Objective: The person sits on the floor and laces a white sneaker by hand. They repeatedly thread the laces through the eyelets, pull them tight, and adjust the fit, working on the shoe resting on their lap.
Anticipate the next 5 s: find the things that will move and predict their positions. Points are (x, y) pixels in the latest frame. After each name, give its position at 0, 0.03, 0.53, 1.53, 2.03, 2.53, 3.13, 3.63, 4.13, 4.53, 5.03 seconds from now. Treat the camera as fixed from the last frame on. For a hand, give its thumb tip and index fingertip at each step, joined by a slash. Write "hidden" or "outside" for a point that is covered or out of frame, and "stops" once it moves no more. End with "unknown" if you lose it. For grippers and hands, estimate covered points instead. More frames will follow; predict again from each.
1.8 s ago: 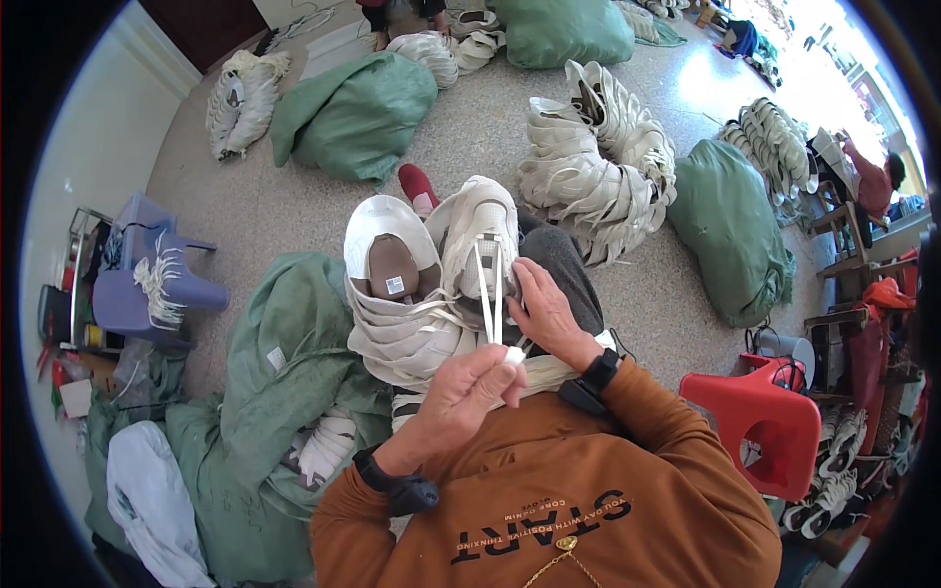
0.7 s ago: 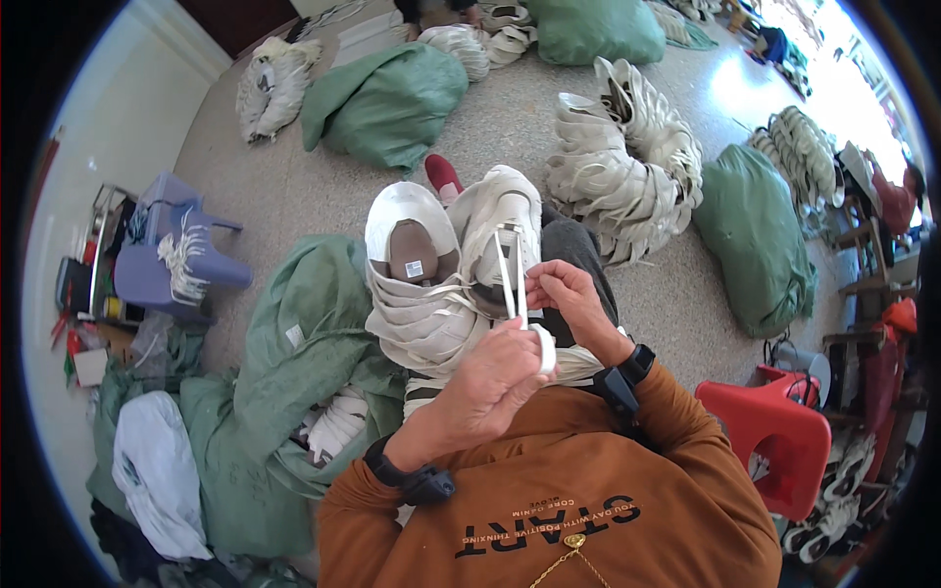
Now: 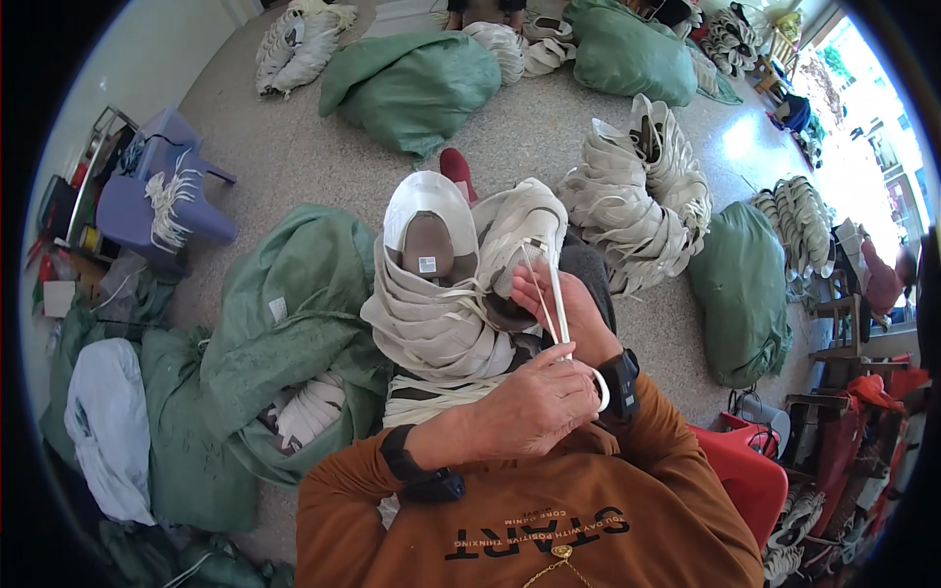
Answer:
flat white shoelace: (557, 316) (555, 315) (533, 306) (534, 298) (537, 262) (529, 254) (523, 257) (515, 253) (519, 256) (521, 253) (523, 249)
left hand: (583, 417)/(585, 410) (581, 417)/(583, 410) (511, 356)/(505, 352) (543, 288)/(526, 286) (491, 256)/(492, 266) (268, 264)/(273, 265) (347, 234)/(357, 241) (513, 230)/(513, 234) (512, 236)/(508, 238) (509, 239)/(506, 238) (517, 238)/(511, 237)
right hand: (542, 266)/(525, 267) (539, 263)/(522, 266) (540, 280)/(529, 282) (543, 309)/(540, 307) (597, 314)/(587, 327) (741, 346)/(732, 362) (677, 340)/(675, 337) (557, 290)/(554, 294) (560, 283)/(555, 286) (558, 274)/(555, 275) (557, 270)/(556, 270)

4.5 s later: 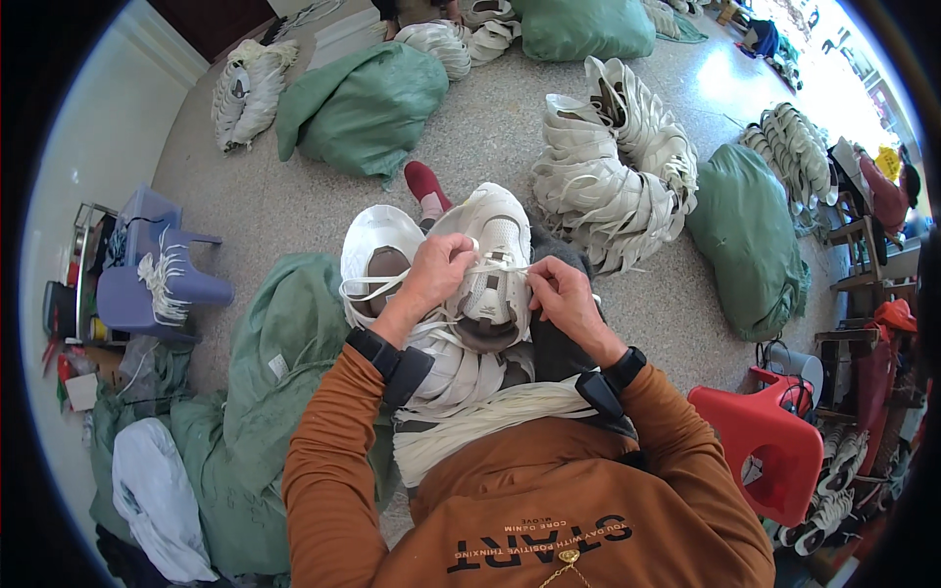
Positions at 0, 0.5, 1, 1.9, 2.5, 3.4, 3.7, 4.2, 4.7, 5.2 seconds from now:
white sneaker upper: (490, 265) (493, 265) (486, 251) (494, 245) (487, 268) stops
flat white shoelace: (490, 266) (489, 262) (468, 262) (458, 254) (459, 276) (464, 265) (468, 261) (467, 271) (462, 264) (463, 263)
left hand: (474, 255)/(472, 253) (478, 254)/(472, 254) (508, 290)/(503, 278) (499, 266)/(505, 265) (368, 349)/(374, 352) (496, 274)/(498, 261) (495, 289)/(494, 279) (435, 383)/(440, 382) (478, 338)/(460, 320) (503, 324)/(498, 307)
right hand: (533, 280)/(530, 281) (531, 275)/(531, 275) (518, 276)/(523, 273) (505, 273)/(513, 263) (521, 285)/(524, 270) (512, 273)/(516, 265) (514, 279)/(524, 279) (518, 285)/(523, 274) (520, 279)/(526, 267) (510, 259)/(516, 264)

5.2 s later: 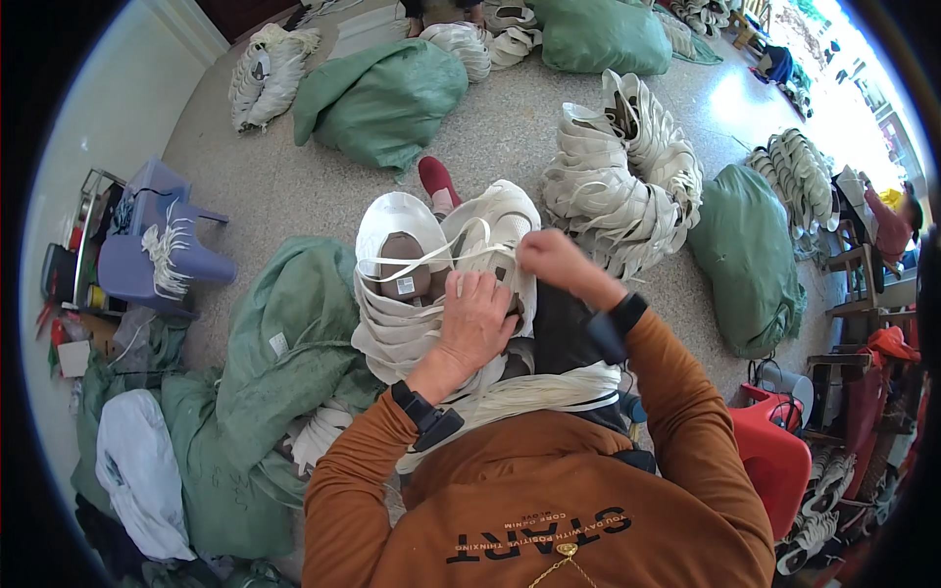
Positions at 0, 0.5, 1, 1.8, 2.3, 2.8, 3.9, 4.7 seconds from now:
flat white shoelace: (473, 254) (479, 255) (482, 249) (472, 246) (540, 263) (521, 267) (505, 307) (498, 325)
left hand: (508, 316)/(504, 298) (498, 311)/(498, 306) (485, 264)/(479, 243) (480, 249)/(482, 243) (485, 260)/(484, 236) (507, 265)/(504, 258) (496, 262)/(491, 252) (500, 261)/(504, 254)
right hand: (519, 254)/(524, 259) (519, 269)/(520, 268) (516, 269)/(509, 261) (498, 257)/(502, 255) (686, 321)/(689, 323) (570, 282)/(568, 272) (526, 366)/(534, 367) (510, 383)/(522, 380)

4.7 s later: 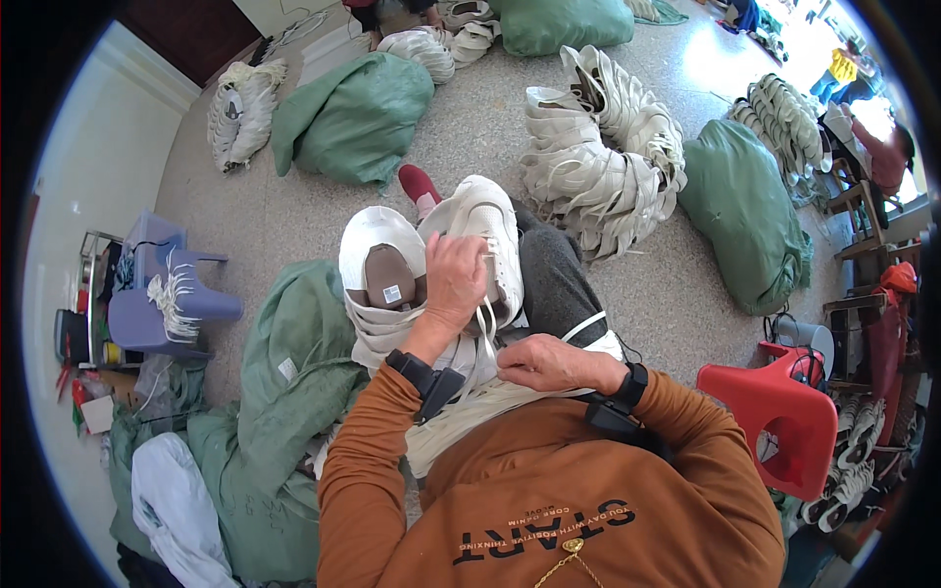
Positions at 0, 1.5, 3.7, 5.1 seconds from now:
flat white shoelace: (487, 320) (469, 261) (469, 248) (472, 246)
left hand: (480, 257)/(483, 250) (306, 291)/(313, 284) (472, 266)/(465, 264) (496, 263)/(499, 261)
right hand: (506, 376)/(518, 371) (572, 330)/(576, 345) (520, 262)/(518, 266) (505, 277)/(511, 259)

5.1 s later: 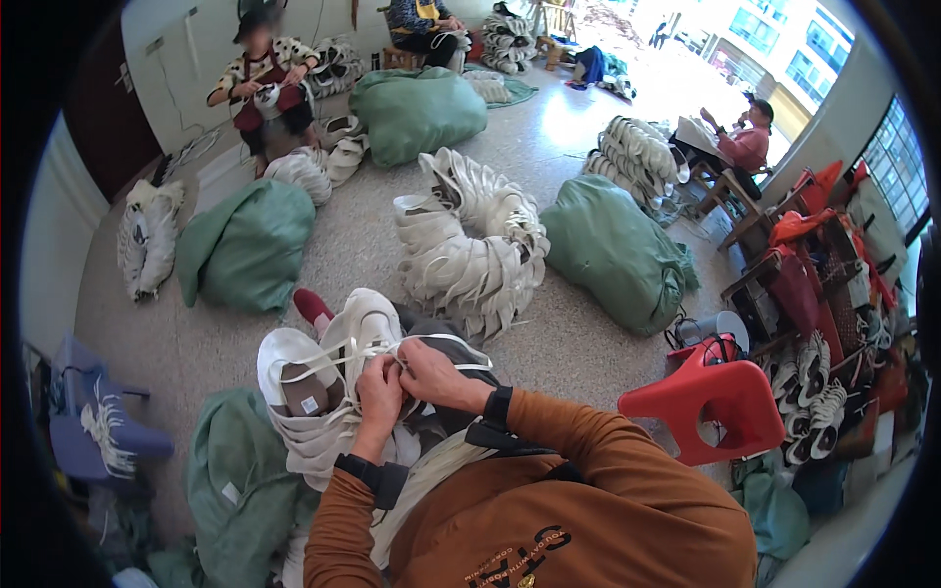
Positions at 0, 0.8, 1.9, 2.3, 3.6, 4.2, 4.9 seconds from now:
flat white shoelace: (368, 351) (357, 365) (354, 356) (354, 374) (351, 373) (351, 354) (406, 351)
left hand: (391, 362)/(394, 360) (320, 400)/(317, 397) (376, 366)/(374, 361) (310, 451)/(309, 447) (298, 403)/(304, 407) (370, 375)/(360, 357) (367, 371)/(363, 365)
right hand: (402, 372)/(403, 355) (411, 348)/(407, 337) (401, 379)/(404, 367) (406, 371)/(404, 359) (402, 366)/(405, 353) (395, 361)/(386, 355) (532, 329)/(538, 329)

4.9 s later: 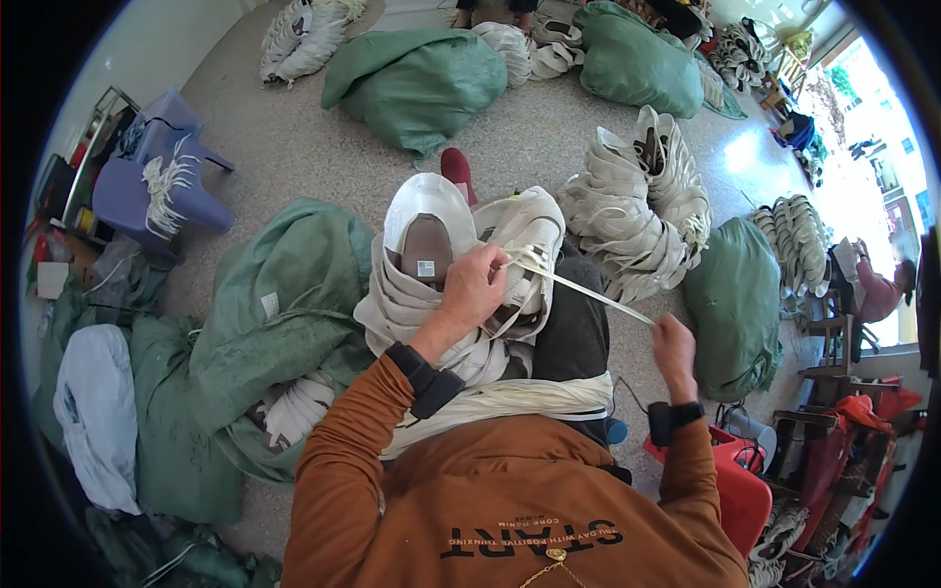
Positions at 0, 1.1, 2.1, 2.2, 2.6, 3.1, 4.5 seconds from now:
flat white shoelace: (544, 272) (535, 275) (534, 291) (535, 289) (542, 293) (541, 294) (517, 289)
left hand: (502, 268)/(502, 260) (513, 268)/(504, 254) (522, 295)/(525, 289) (524, 289)/(528, 282) (529, 290)/(531, 280) (534, 291)/(540, 284) (530, 281)/(532, 279)
right hand: (655, 328)/(659, 331) (580, 293)/(586, 311) (553, 313)/(559, 310) (552, 314)/(558, 313) (549, 317)/(554, 320) (553, 304)/(551, 321) (492, 192)/(487, 211)

